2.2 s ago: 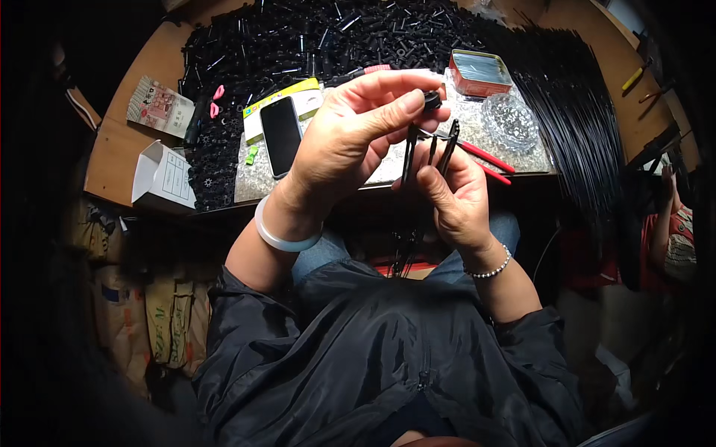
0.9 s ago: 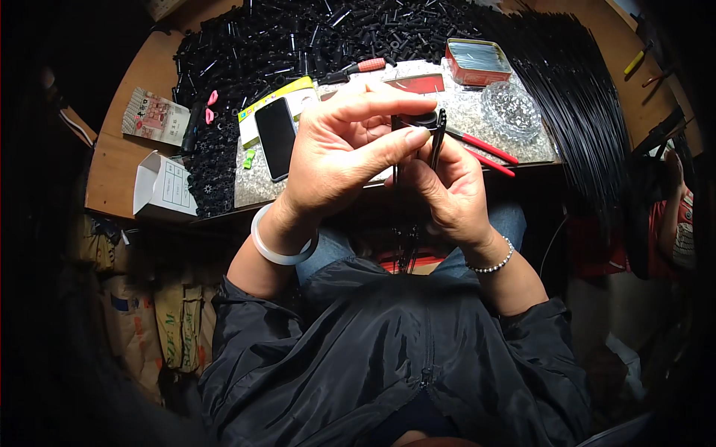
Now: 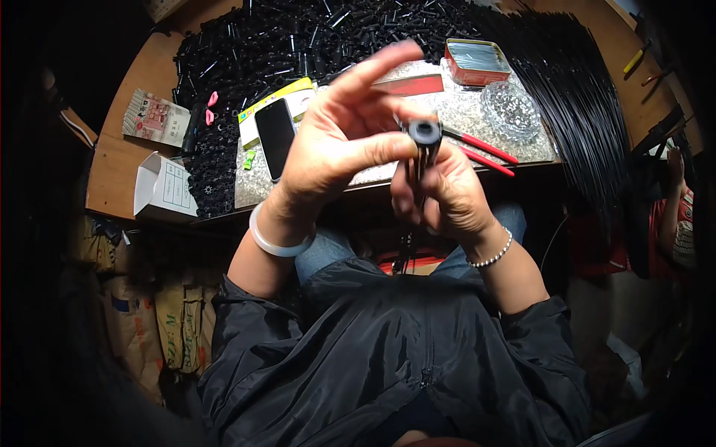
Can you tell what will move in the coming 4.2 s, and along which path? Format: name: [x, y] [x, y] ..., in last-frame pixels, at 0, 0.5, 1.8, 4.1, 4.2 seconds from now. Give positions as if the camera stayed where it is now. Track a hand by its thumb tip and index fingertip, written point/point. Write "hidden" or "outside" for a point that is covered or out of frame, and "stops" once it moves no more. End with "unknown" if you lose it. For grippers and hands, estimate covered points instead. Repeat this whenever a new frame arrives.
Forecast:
black umbrella rib assembly with round hub: [422, 151] [416, 144] [378, 147] [365, 174] [365, 174]
red-handled pincers: [474, 148] [474, 148] [474, 148] [434, 207] [435, 218]
left hand: [412, 148]/[408, 50] [414, 137]/[423, 98] [428, 142]/[441, 132] [398, 149]/[416, 144] [399, 150]/[417, 145]
right hand: [438, 173]/[400, 160] [411, 158]/[420, 161] [383, 190]/[373, 171] [470, 244]/[452, 211] [466, 271]/[441, 236]

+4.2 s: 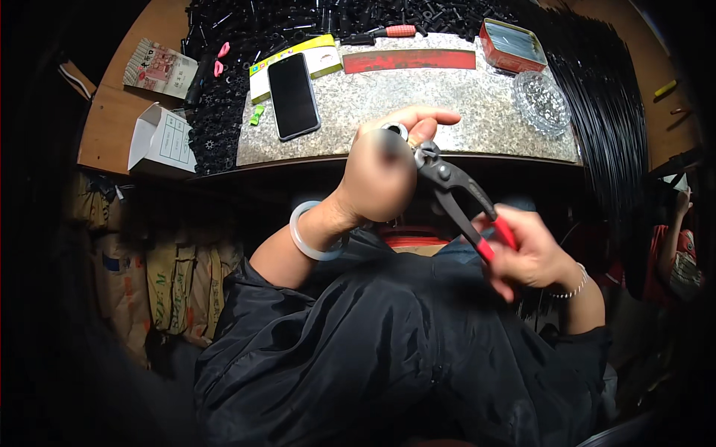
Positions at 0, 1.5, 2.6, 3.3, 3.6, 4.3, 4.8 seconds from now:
black umbrella rib assembly with round hub: [393, 141] [386, 150] [435, 152] [426, 159] [419, 154] [393, 121] [401, 124]
red-handled pincers: [464, 201] [541, 101] [533, 215] [452, 259] [440, 253] [491, 152] [485, 165]
left hand: [437, 120]/[454, 119] [433, 128]/[446, 122] [485, 145]/[491, 148] [472, 160]/[482, 128] [464, 148]/[476, 126] [432, 102]/[455, 101] [444, 103]/[460, 106]
right hand: [486, 264]/[465, 221] [549, 115]/[560, 115] [505, 154]/[518, 147] [445, 189]/[459, 158] [439, 180]/[454, 149] [503, 203]/[481, 158] [513, 216]/[498, 182]

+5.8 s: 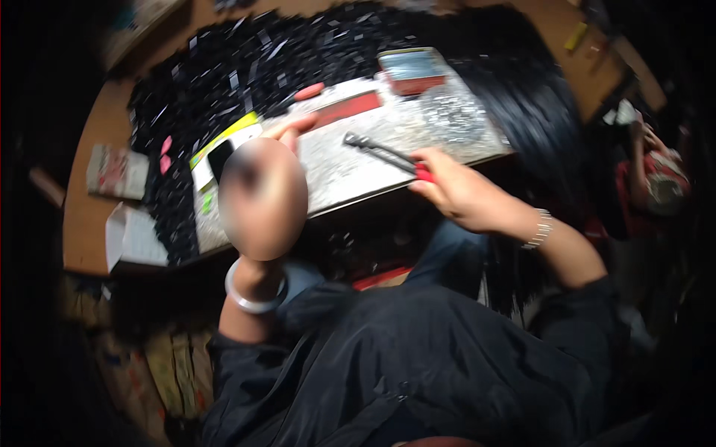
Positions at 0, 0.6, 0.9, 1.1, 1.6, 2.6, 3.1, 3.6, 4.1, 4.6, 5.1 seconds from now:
black umbrella rib assembly with round hub: [251, 177] [347, 257] [241, 181] [140, 263] [280, 336] hidden hidden hidden hidden hidden hidden
red-handled pincers: [394, 158] [427, 152] stops
bundle of black umbrella ribs: hidden hidden hidden hidden hidden hidden [544, 59] [547, 63] [528, 11] [377, 5] [299, 67]
left hand: [295, 144]/[311, 129] [376, 263]/[364, 239] [269, 198]/[217, 160] [157, 269]/[121, 243] [303, 369]/[281, 359] [344, 259]/[346, 257] [358, 257]/[358, 254] [370, 251]/[372, 247] [374, 231]/[374, 213] [411, 51]/outside [328, 65]/[313, 28]
right hand: [420, 188]/[420, 164] [408, 216]/[415, 200] [401, 225]/[402, 212] [390, 229]/[384, 217] [365, 229]/[361, 214] [542, 107]/[547, 103] [551, 84]/[558, 87] [578, 94]/[586, 103] [578, 61]/[585, 62] [476, 76]/[476, 75] [411, 168]/[387, 161]

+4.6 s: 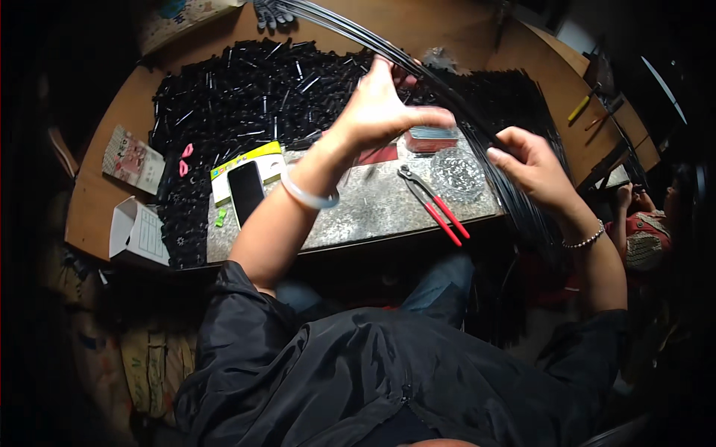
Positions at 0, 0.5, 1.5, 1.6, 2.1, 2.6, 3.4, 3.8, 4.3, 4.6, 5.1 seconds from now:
bundle of black umbrella ribs: [425, 78] [355, 122] [402, 164] [395, 179] [356, 213] [359, 229] stops
left hand: [447, 128]/[398, 48] [380, 126]/[372, 88] [367, 195]/[379, 183] [348, 171]/[365, 158] [372, 232]/[388, 201] [366, 252]/[396, 237] [370, 251]/[400, 240] unknown
right hand: [491, 154]/[491, 152] [432, 225]/[411, 215] [471, 258]/[460, 273] [449, 270]/[441, 277] [385, 260]/[384, 258] [426, 201]/[427, 197] [397, 125]/[399, 122] [370, 142]/[372, 140] [369, 143]/[373, 141] [367, 144]/[370, 142] [362, 145]/[364, 144]

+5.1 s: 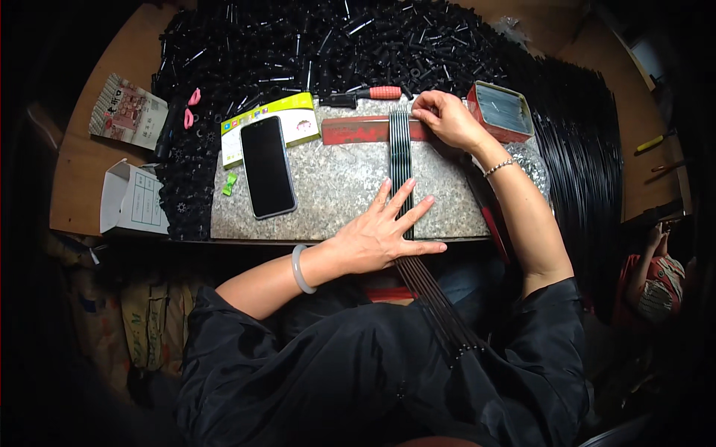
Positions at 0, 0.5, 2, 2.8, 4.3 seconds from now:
right hand: [415, 112]/[417, 110] [413, 111]/[414, 110] [423, 103]/[424, 103] [409, 103]/[411, 104] [404, 96]/[398, 90]

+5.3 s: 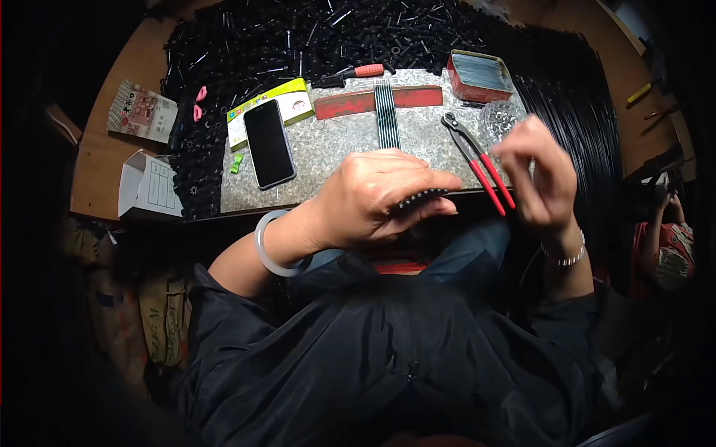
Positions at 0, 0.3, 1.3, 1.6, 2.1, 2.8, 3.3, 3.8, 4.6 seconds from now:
bundle of black umbrella ribs: [394, 168] [404, 172] [402, 179] [403, 183] [409, 185] [413, 221] [415, 258] [436, 216] [429, 242]
thin metal wire: hidden [473, 198] [441, 220] [408, 227] [507, 202] hidden hidden [437, 204] [440, 201]
left hand: [447, 210]/[460, 183] [443, 217]/[451, 192] [441, 239]/[449, 205] [438, 229]/[446, 203] [398, 188]/[417, 130] [363, 232]/[369, 224] [437, 239]/[476, 199] [438, 308]/[477, 240] [377, 50]/[366, 38]
right hand: [504, 145]/[501, 132] [501, 206]/[503, 193] [470, 222]/[468, 206] [434, 258]/[437, 206] [409, 207]/[424, 206] [433, 336]/[466, 297] [381, 258]/[381, 260] [430, 218]/[426, 226] [435, 202]/[411, 221]

